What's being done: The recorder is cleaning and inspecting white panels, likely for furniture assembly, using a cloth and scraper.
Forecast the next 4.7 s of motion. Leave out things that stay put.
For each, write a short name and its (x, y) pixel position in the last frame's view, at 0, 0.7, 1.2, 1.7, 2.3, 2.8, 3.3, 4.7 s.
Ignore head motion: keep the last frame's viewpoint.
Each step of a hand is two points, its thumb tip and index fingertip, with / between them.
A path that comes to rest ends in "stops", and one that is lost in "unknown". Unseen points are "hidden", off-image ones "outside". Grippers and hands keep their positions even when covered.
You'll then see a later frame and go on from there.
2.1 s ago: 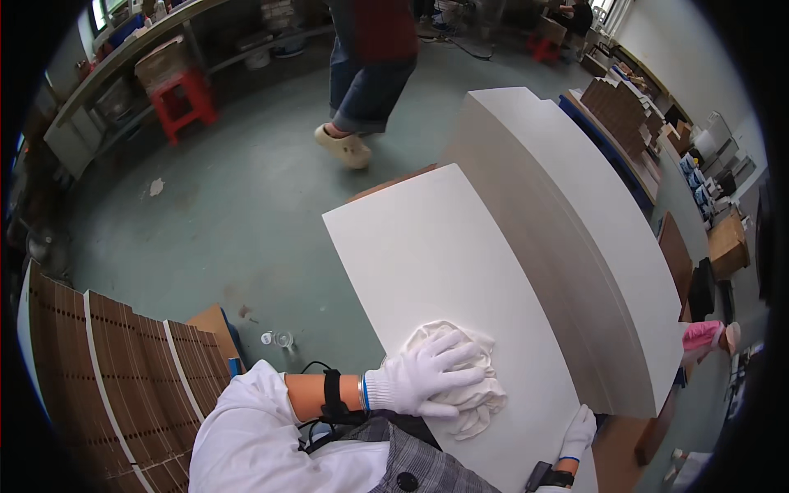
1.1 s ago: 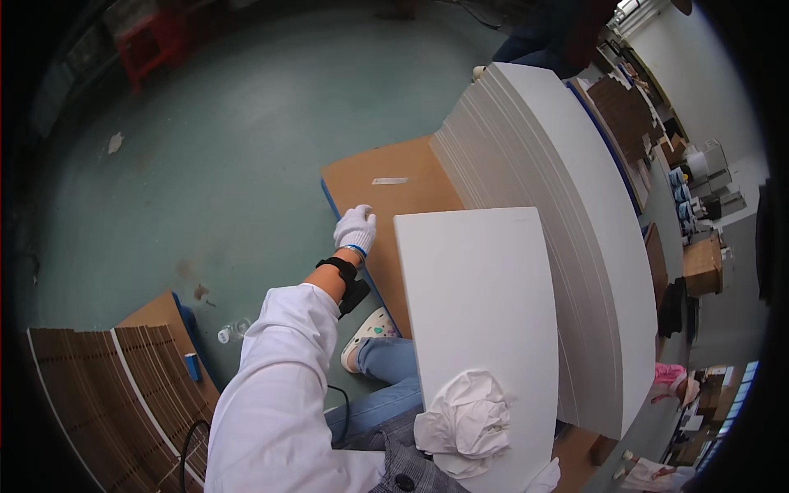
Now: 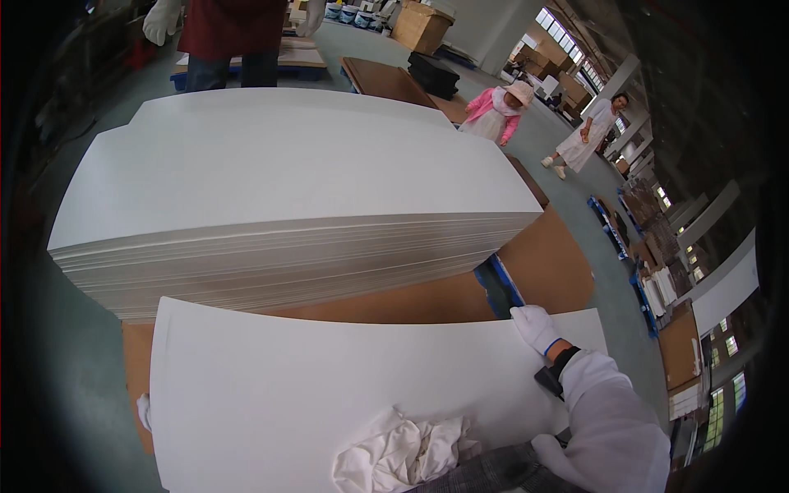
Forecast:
long white panel: (376, 388) (372, 355) (374, 303) (366, 363) (372, 385) (369, 389) (377, 391) (363, 415)
flat metal scraper blade: (167, 386) (178, 388) (204, 426) hidden hidden hidden hidden hidden
left hand: (159, 398)/(154, 401) (167, 399)/(167, 399) (197, 440)/(194, 433) (202, 442)/(197, 441) (160, 461)/(156, 460) unknown
right hand: (513, 310)/(520, 320) (525, 288)/(530, 292) (513, 277)/(523, 279) (518, 283)/(521, 295) (506, 304)/(509, 315) (486, 302)/(489, 312) (477, 304)/(473, 316) (421, 487)/(387, 466)

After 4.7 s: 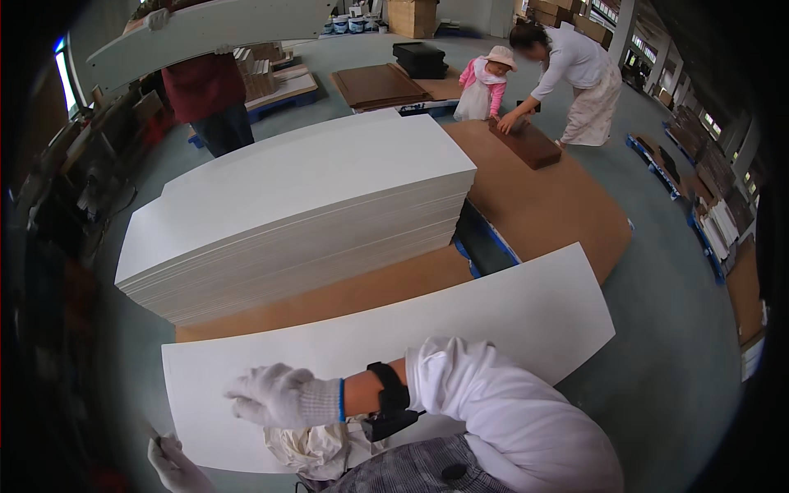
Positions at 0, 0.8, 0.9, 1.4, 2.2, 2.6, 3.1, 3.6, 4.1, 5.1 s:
flat metal scraper blade: (153, 434) (218, 368) (226, 369) (258, 390) (284, 396) (286, 390) (290, 397) (293, 401) (293, 402) (295, 386)
clear plastic bottle with white cap: hidden hidden hidden outside outside outside (176, 472) (159, 430) (152, 407) (184, 473)
left hand: (162, 443)/(153, 435) (203, 452)/(188, 440) (193, 465)/(197, 462) outside outside outside (178, 456)/(157, 440) (158, 405)/(150, 403) (155, 388)/(147, 381) (195, 475)/(171, 468)
right hand: (240, 401)/(239, 387) (221, 384)/(218, 396) (236, 378)/(234, 390) (271, 398)/(274, 408) (290, 403)/(288, 415) (295, 399)/(292, 411) (297, 403)/(294, 415) (299, 408)/(296, 418) (297, 407)/(298, 419) (301, 393)/(300, 404)

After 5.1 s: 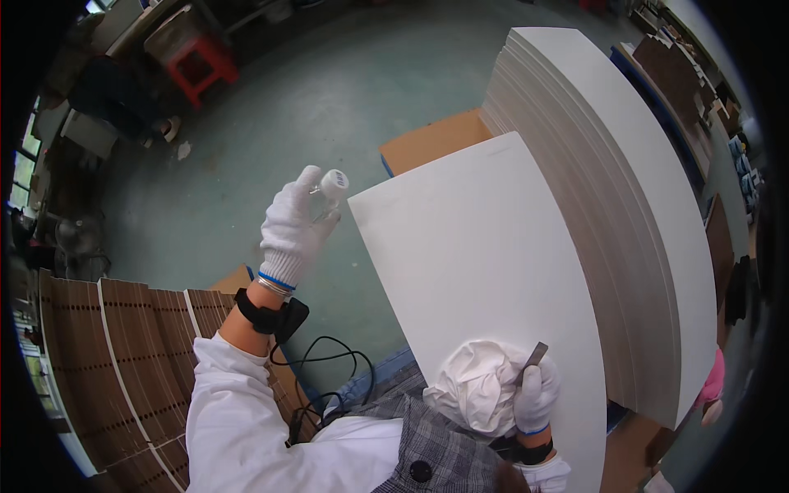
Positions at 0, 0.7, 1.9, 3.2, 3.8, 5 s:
long white panel: (499, 320) (499, 320) (494, 317) (498, 346) stops
flat metal scraper blade: (535, 357) (501, 350) (537, 301) (498, 205) stops
clear plastic bottle with white cap: (320, 197) hidden hidden (439, 194) stops
left hand: (329, 215)/(321, 180) (419, 193)/(415, 181) (372, 243)/(385, 237) (381, 297)/(391, 286) stops
right hand: (529, 367)/(513, 365) (505, 364)/(492, 365) (534, 320)/(528, 318) (515, 234)/(516, 198) (504, 236)/(498, 199) (506, 234)/(507, 202)

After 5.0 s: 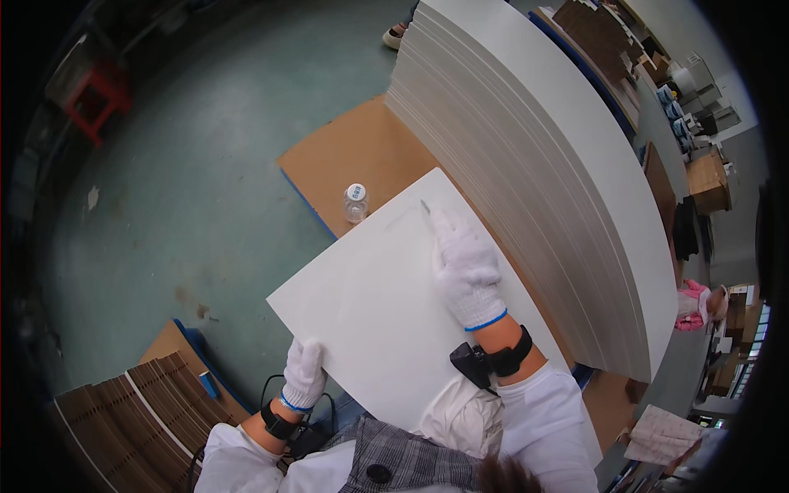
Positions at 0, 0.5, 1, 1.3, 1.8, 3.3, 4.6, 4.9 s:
flat metal scraper blade: (427, 208) (409, 219) (396, 232) (420, 212) (441, 195) (401, 207) (404, 221) (399, 224)
left hand: (313, 341)/(322, 324) (317, 341)/(324, 324) (353, 360)/(357, 348) (351, 360)/(355, 348) (347, 362)/(352, 351) (353, 369)/(356, 356) (354, 369)/(359, 353) (358, 363)/(363, 349)
right hand: (439, 243)/(435, 207) (423, 258)/(417, 216) (406, 280)/(397, 238) (429, 254)/(422, 214) (437, 243)/(431, 205) (408, 253)/(398, 216) (378, 299)/(356, 261) (401, 281)/(383, 237)

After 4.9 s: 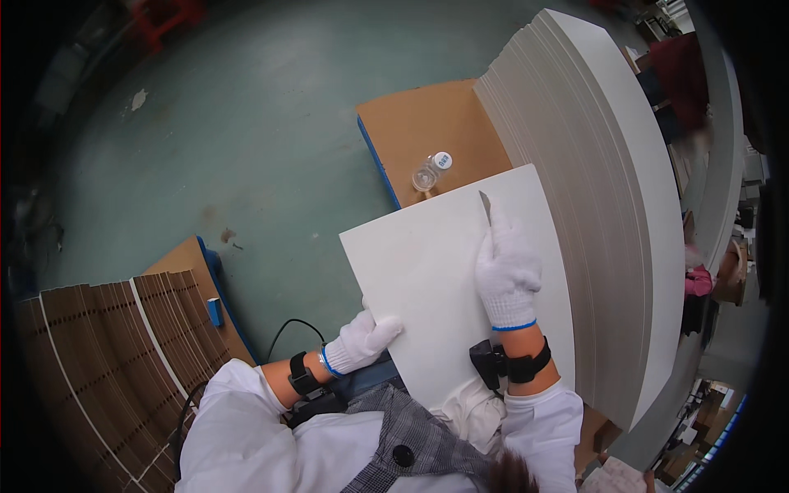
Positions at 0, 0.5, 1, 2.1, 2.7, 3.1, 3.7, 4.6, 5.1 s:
flat metal scraper blade: (486, 203) (364, 260) (361, 253) (503, 181) (532, 176) (476, 196) (461, 209) (443, 225) (626, 344)
left hand: (398, 327)/(402, 315) (401, 330)/(404, 309) (402, 331)/(404, 307) (370, 328)/(381, 318) (377, 325)/(380, 315) (376, 319)/(385, 313) (372, 323)/(380, 313) (379, 322)/(388, 312) (385, 316)/(369, 328)
right hand: (470, 257)/(468, 211) (390, 293)/(380, 244) (386, 292)/(374, 249) (517, 210)/(520, 185) (525, 207)/(531, 178) (497, 226)/(500, 192) (491, 235)/(488, 200) (472, 253)/(467, 211) (617, 353)/(610, 353)

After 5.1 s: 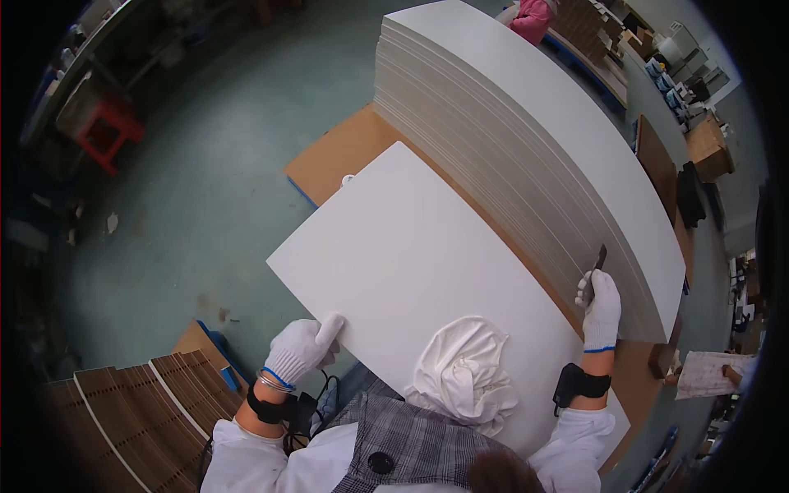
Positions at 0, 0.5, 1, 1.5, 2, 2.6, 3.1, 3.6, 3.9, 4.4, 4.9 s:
long white panel: (450, 320) (462, 341) (462, 334) (470, 338) (456, 335) (461, 328) (461, 334) (461, 334) (459, 324) (444, 321) (450, 299)
crumpled white cloth: (464, 373) (460, 348) (375, 187) (382, 249) (374, 192) (391, 164) (494, 258) (490, 283) (386, 237) (379, 167) (304, 256)
flat metal scraper blade: (600, 259) (574, 304) (571, 303) (571, 305) (565, 304) (581, 298) (548, 296) (493, 290) (567, 268) (549, 273) (547, 272)
left hand: (339, 323)/(335, 339) (443, 361)/(456, 328) (359, 202)/(347, 176) (370, 256)/(385, 229) (363, 201)/(367, 174) (388, 168)/(381, 144) (498, 256)/(488, 232) (477, 263)/(486, 252) (409, 293)/(423, 268) (402, 197)/(397, 164) (318, 287)/(304, 257)
right hand: (595, 273)/(587, 276) (574, 316)/(567, 323) (573, 314)/(566, 323) (573, 317)/(566, 326) (567, 316)/(562, 322) (575, 311)/(567, 316) (505, 281)/(510, 286) (504, 304)/(496, 314) (563, 287)/(554, 294) (555, 284)/(547, 290) (552, 283)/(545, 291)

